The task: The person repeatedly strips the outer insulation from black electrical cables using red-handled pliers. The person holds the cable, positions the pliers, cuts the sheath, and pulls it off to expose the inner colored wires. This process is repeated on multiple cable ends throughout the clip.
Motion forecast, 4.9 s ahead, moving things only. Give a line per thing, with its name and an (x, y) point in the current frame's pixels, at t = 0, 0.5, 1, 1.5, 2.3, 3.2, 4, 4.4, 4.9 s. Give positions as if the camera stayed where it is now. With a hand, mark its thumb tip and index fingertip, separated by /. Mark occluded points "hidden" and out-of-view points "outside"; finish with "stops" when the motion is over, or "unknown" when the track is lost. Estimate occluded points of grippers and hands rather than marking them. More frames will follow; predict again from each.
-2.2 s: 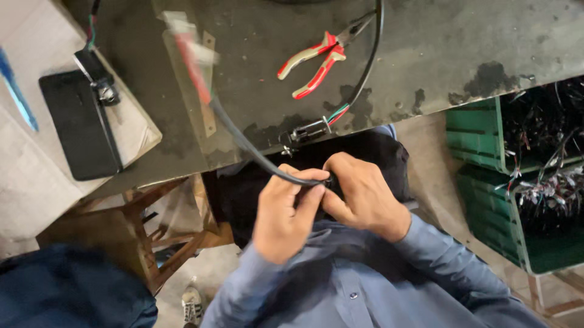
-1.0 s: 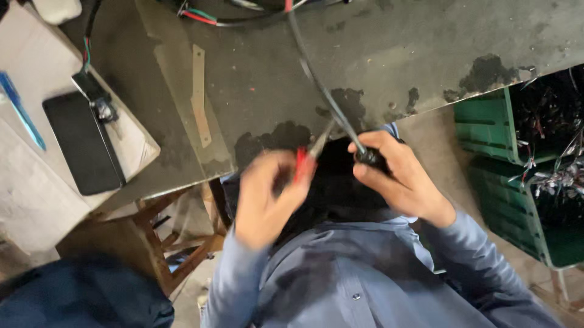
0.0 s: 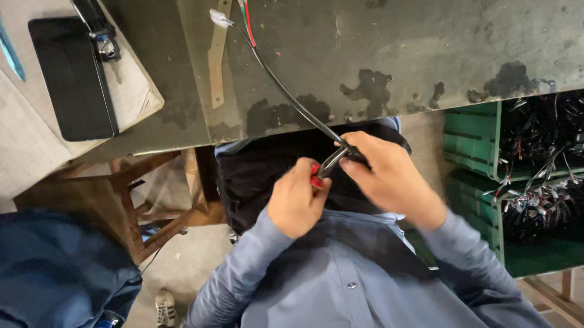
red-handled pliers: (321, 172) (325, 170) (327, 164) (328, 96) (349, 17) stops
black cable with key switch: (290, 98) (297, 92) (275, 129) hidden hidden hidden hidden hidden hidden
black cable with key switch: (433, 18) (433, 18) (433, 18) (433, 18) (390, 155) (265, 118) (257, 120) (306, 126) (338, 171)
left hand: (326, 181)/(315, 169) (341, 177)/(329, 164) (334, 173)/(328, 156) (337, 128)/(314, 76) (353, 179)/(349, 163) (322, 158)/(310, 138) (319, 161)/(306, 136) (316, 172)/(306, 159) (322, 193)/(309, 176)
right hand: (344, 163)/(340, 140) (342, 161)/(350, 140) (350, 187)/(357, 165) (459, 123)/(490, 86) (404, 110)/(368, 131) (328, 172)/(327, 149) (324, 174)/(322, 151) (321, 187)/(320, 161) (327, 205)/(321, 183)

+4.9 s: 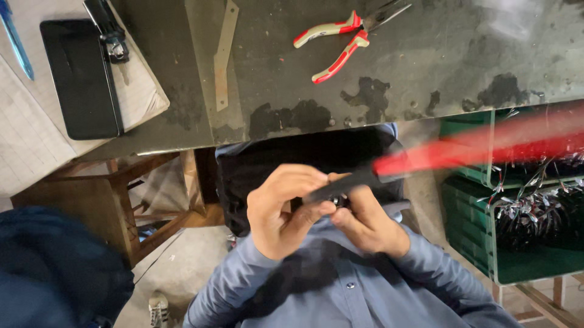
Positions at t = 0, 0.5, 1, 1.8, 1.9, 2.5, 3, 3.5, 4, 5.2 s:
red-handled pliers: (353, 35) (353, 35) (353, 35) (360, 73) (333, 142) (317, 177) (322, 176) (337, 184) (322, 175) (390, 27)
black cable with key switch: (347, 182) (307, 146) (291, 106) (382, 64) (371, 74) (300, 97) (303, 94) (282, 156) (307, 100) hidden
left hand: (329, 203)/(318, 186) (324, 191)/(315, 178) (334, 169)/(339, 153) (364, 84)/(354, 71) (340, 159)/(331, 141) (320, 187)/(313, 172) (329, 192)/(320, 179) (345, 177)/(343, 163) (331, 178)/(318, 166) (345, 165)/(348, 152)
right hand: (330, 214)/(324, 192) (326, 199)/(324, 171) (339, 172)/(349, 160) (386, 145)/(390, 124) (381, 159)/(382, 137) (340, 170)/(338, 145) (346, 165)/(346, 139) (357, 221)/(360, 199) (344, 173)/(351, 155) (459, 76)/(411, 70)

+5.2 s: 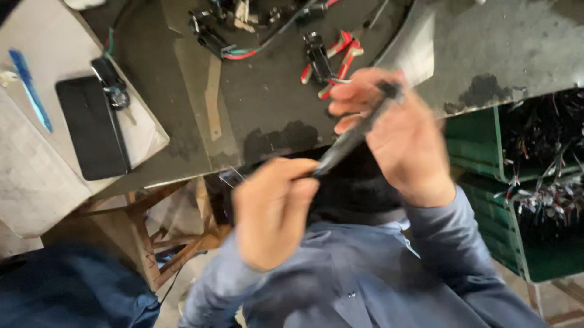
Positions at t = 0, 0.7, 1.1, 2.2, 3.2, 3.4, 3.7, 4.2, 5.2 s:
red-handled pliers: (347, 50) (347, 50) (347, 50) (347, 50) (347, 50) (347, 50) (341, 46) (305, 204) (318, 179)
black cable with key switch: (347, 143) (238, 137) (225, 122) (277, 126) (393, 71) (391, 64) (361, 71) (316, 85) (303, 104)
black cable with key switch: (396, 38) (396, 38) (396, 38) (396, 38) (380, 45) (358, 22) (347, 54) stops
left hand: (312, 178)/(313, 165) (249, 180)/(272, 185) (235, 162)/(263, 175) (309, 170)/(301, 144) (310, 86)/(328, 44) (297, 46)/(298, 7) (343, 77)/(322, 32) (315, 221)/(316, 207) (321, 187)/(311, 178)
right hand: (399, 86)/(360, 85) (307, 208)/(305, 194) (311, 185)/(299, 172) (314, 172)/(315, 153) (379, 158)/(365, 146) (379, 154)/(375, 126) (358, 153)/(361, 130) (346, 168)/(345, 144) (337, 166)/(334, 145)

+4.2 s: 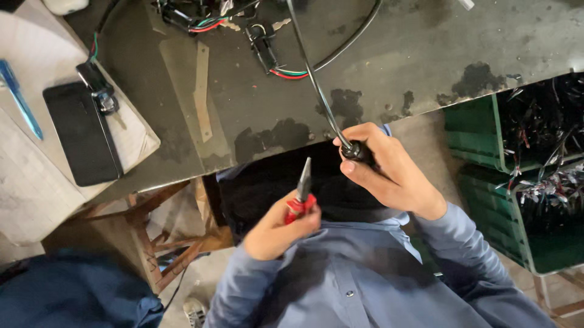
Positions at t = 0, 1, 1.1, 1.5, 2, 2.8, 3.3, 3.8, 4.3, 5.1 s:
red-handled pliers: (302, 200) (315, 174) (315, 174) (313, 176) (314, 179) (319, 175) (321, 191) (311, 179) (266, 87) (266, 87)
black cable with key switch: (312, 77) (299, 97) (298, 97) (299, 102) (292, 104) (291, 107) (259, 172) (274, 112) hidden hidden
black cable with key switch: (351, 41) (351, 41) (351, 41) (351, 41) (351, 41) (351, 41) (351, 41) (351, 41) (365, 21) (368, 105)
left hand: (312, 217)/(314, 203) (319, 183)/(309, 173) (317, 183)/(307, 177) (319, 185)/(309, 174) (323, 187)/(310, 183) (335, 182)/(322, 169) (340, 177)/(326, 164) (323, 180)/(308, 168) (348, 65)/(337, 36) (346, 131)/(353, 130)
right hand: (344, 164)/(343, 139) (335, 162)/(332, 140) (346, 158)/(344, 137) (338, 167)/(333, 147) (340, 163)/(336, 142) (335, 169)/(343, 151) (341, 226)/(344, 207) (326, 176)/(331, 159) (350, 143)/(373, 109) (406, 116)/(398, 93)

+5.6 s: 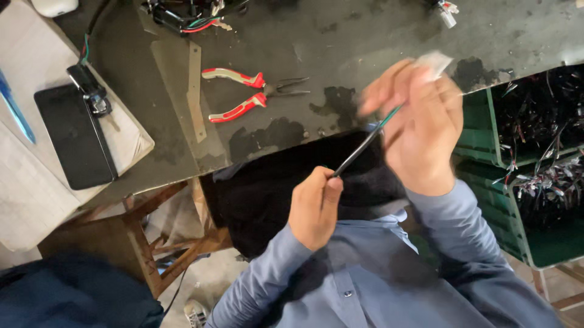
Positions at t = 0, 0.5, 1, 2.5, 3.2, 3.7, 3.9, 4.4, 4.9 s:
red-handled pliers: (255, 92) (255, 92) (255, 92) (255, 92) (255, 92) (255, 92) (255, 92) (263, 113) (317, 174)
black cable with key switch: (361, 148) (221, 132) (244, 146) (245, 135) (245, 162) (260, 146) (260, 142) (297, 73) (271, 124)
left hand: (336, 176)/(334, 183) (239, 171)/(270, 184) (300, 169)/(287, 146) (303, 167)/(285, 140) (314, 181)/(317, 171) (314, 185)/(315, 165) (316, 180)/(319, 169) (272, 127)/(258, 104) (328, 176)/(323, 161)
right hand: (407, 75)/(380, 111) (307, 197)/(311, 173) (311, 176)/(307, 153) (311, 172)/(312, 146) (329, 183)/(321, 181) (326, 181)/(329, 184) (326, 179)/(331, 182) (337, 151)/(334, 128) (335, 188)/(320, 155)

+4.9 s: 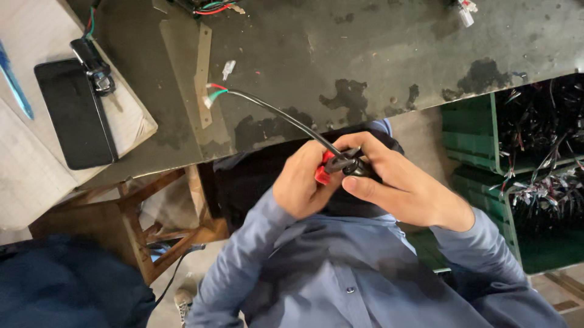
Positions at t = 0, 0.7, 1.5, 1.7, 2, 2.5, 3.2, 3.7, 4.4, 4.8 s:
red-handled pliers: (327, 168) (313, 174) (313, 175) (312, 181) (316, 71) (305, 26) stops
black cable with key switch: (283, 115) (277, 102) (279, 138) (280, 130) hidden hidden hidden hidden hidden hidden
black cable with key switch: outside outside outside outside outside (285, 122) (295, 121) (223, 126) (232, 129) (227, 140)
left hand: (338, 171)/(333, 155) (318, 182)/(306, 176) (324, 179)/(315, 157) (324, 185)/(312, 172) (315, 79)/(286, 34) (243, 153)/(248, 158) (296, 163)/(310, 171) (298, 158)/(286, 141) (310, 178)/(289, 150) (312, 174)/(312, 160)
right hand: (346, 183)/(331, 149) (337, 160)/(336, 138) (340, 183)/(346, 163) (330, 174)/(333, 156) (461, 82)/(497, 53) outside (335, 187)/(328, 167) (317, 175)/(316, 155) (307, 187)/(309, 161) (314, 175)/(321, 157)

